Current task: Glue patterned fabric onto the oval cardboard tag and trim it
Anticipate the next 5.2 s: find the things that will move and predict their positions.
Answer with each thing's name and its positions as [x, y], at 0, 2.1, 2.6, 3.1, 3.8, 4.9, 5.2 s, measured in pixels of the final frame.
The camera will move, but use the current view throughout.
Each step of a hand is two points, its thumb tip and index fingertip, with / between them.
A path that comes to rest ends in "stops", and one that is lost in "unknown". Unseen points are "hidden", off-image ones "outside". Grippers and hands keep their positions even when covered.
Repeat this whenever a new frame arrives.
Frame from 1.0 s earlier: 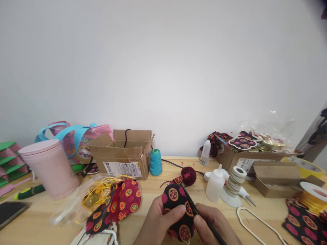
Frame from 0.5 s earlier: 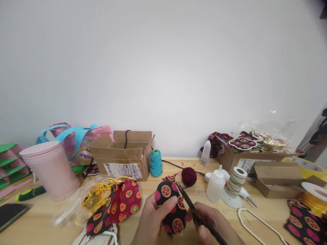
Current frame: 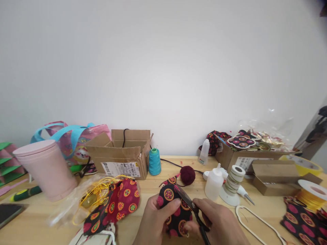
oval tag covered in black patterned fabric: [175, 210] [178, 214] [173, 217] [170, 218] [165, 217] [162, 218] [161, 218]
black scissors: [195, 209] [197, 215] [196, 216] stops
left hand: [181, 198]/[182, 201] [181, 202]/[181, 202] [179, 204]/[179, 200] [179, 206]/[178, 196] [175, 203]/[176, 194] [173, 208]/[175, 193] [171, 207]/[175, 193]
right hand: [185, 220]/[193, 216] [192, 220]/[181, 230] [193, 223]/[194, 237] [194, 233]/[196, 236] [194, 235]/[197, 240] [195, 239]/[195, 236] [197, 239]/[192, 233]

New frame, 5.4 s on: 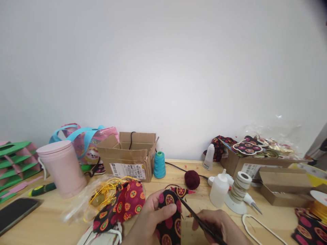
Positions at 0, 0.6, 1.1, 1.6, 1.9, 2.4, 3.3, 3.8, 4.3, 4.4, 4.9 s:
oval tag covered in black patterned fabric: [169, 218] [175, 222] [175, 222] [172, 221] [173, 221] [170, 221] [171, 226] [170, 226] stops
black scissors: [199, 220] [200, 224] [201, 223] [200, 222] [200, 222] [200, 222] [204, 225] [203, 225] [203, 226] [203, 226] [200, 224]
left hand: [178, 205]/[179, 196] [183, 212]/[182, 209] [185, 211]/[183, 207] [182, 205]/[180, 201] [182, 206]/[181, 198] [181, 207]/[179, 207] [181, 213]/[179, 209] [180, 212]/[177, 205] [180, 213]/[177, 211] [179, 213]/[177, 210] [179, 211]/[176, 204]
right hand: outside/[193, 233] [207, 240]/[197, 244] [197, 234]/[205, 241] [201, 232]/[202, 241] [198, 232]/[204, 242] [204, 243]/[199, 240] outside/[201, 239] outside/[199, 232] outside outside/[198, 240] [203, 242]/[201, 237]

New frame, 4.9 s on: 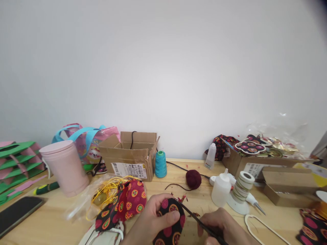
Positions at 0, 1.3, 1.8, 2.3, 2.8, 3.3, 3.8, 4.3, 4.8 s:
oval tag covered in black patterned fabric: [170, 223] [170, 223] [167, 208] [172, 211] [177, 215] stops
black scissors: [201, 224] hidden [213, 205] [216, 210] [207, 209] stops
left hand: [180, 211]/[177, 204] [181, 213]/[180, 203] [177, 202]/[174, 205] unknown

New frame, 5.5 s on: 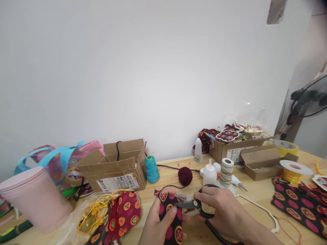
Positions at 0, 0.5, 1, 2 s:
left hand: [178, 203]/[172, 192] [179, 203]/[172, 194] [181, 204]/[168, 187] [176, 200]/[166, 185]
right hand: [199, 214]/[195, 206] [197, 206]/[194, 200] [197, 206]/[190, 200] [193, 207]/[196, 207]

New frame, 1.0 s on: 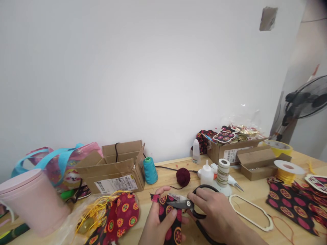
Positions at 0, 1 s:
right hand: [194, 207]/[188, 201] [191, 207]/[193, 207]

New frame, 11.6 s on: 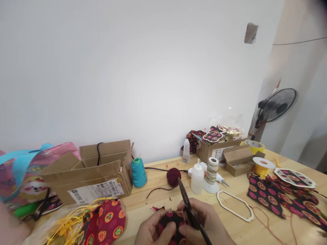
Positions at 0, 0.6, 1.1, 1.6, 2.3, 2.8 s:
oval tag covered in black patterned fabric: [172, 227] [170, 232] [166, 228] [138, 233] [139, 238] [164, 229]
right hand: [180, 234]/[178, 213] [178, 239]/[177, 209] [179, 225]/[178, 208] [178, 221]/[178, 210] [178, 220]/[178, 209] [178, 231]/[176, 208]

